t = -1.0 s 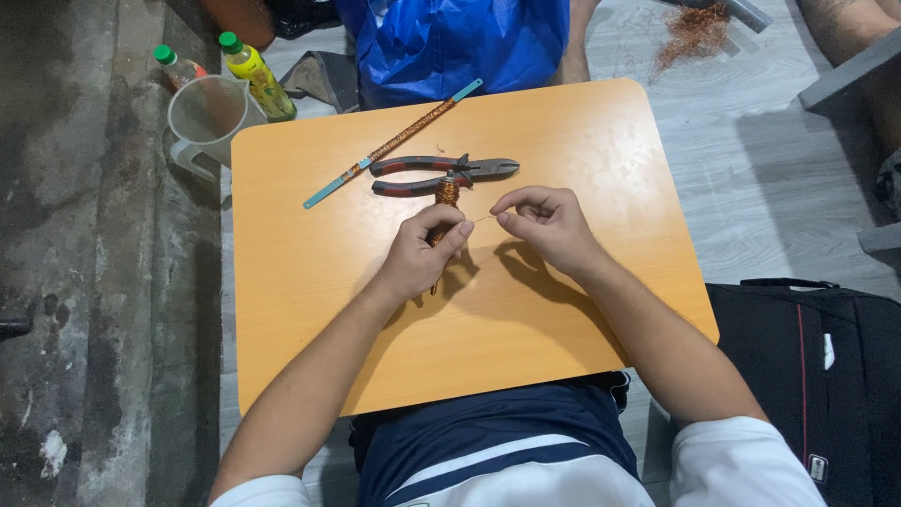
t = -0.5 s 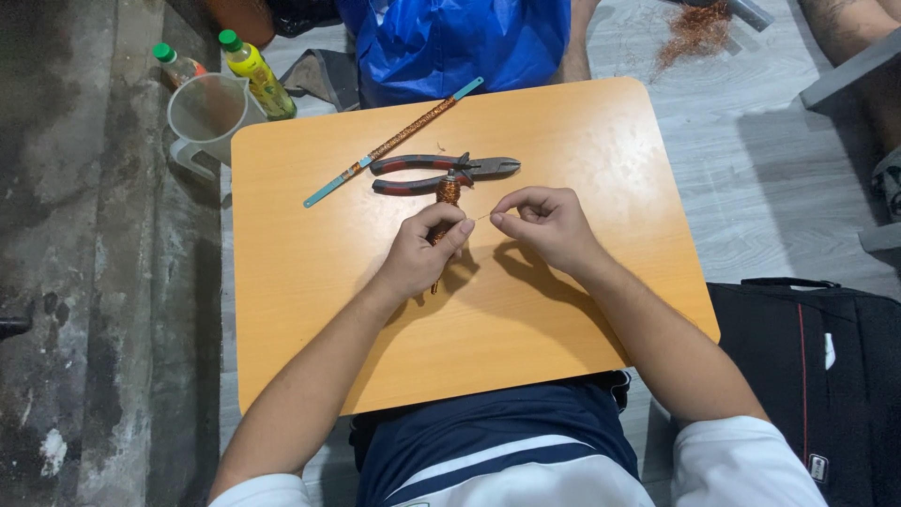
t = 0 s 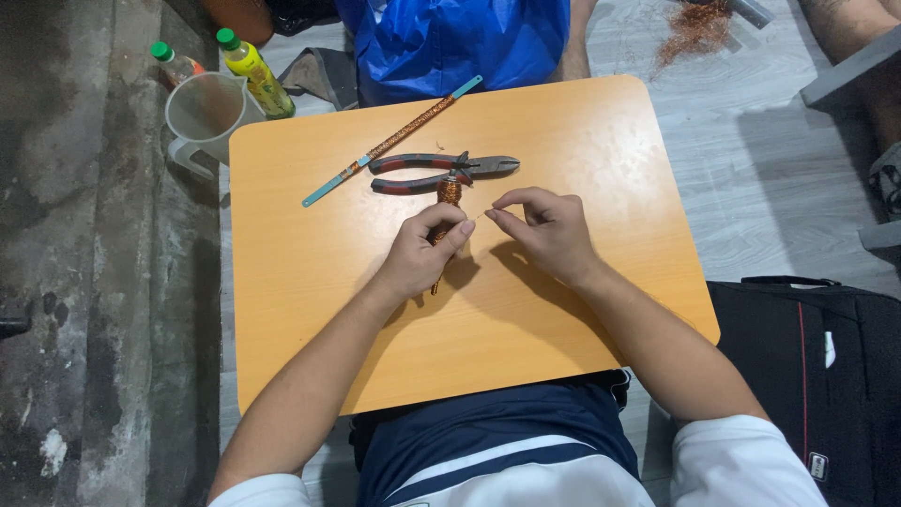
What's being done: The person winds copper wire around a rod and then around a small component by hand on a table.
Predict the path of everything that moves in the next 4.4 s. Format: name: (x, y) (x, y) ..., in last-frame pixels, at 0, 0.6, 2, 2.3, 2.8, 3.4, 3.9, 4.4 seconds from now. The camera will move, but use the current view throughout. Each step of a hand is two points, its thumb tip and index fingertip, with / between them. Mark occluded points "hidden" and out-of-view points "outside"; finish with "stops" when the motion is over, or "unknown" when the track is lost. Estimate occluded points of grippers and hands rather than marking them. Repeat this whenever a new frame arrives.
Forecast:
right hand: (494, 213)/(495, 205) (499, 225)/(496, 220) (499, 204)/(486, 204) (487, 225)/(478, 217) (497, 218)/(487, 219) (497, 225)/(486, 219) (494, 229)/(484, 227) (494, 233)/(485, 233)

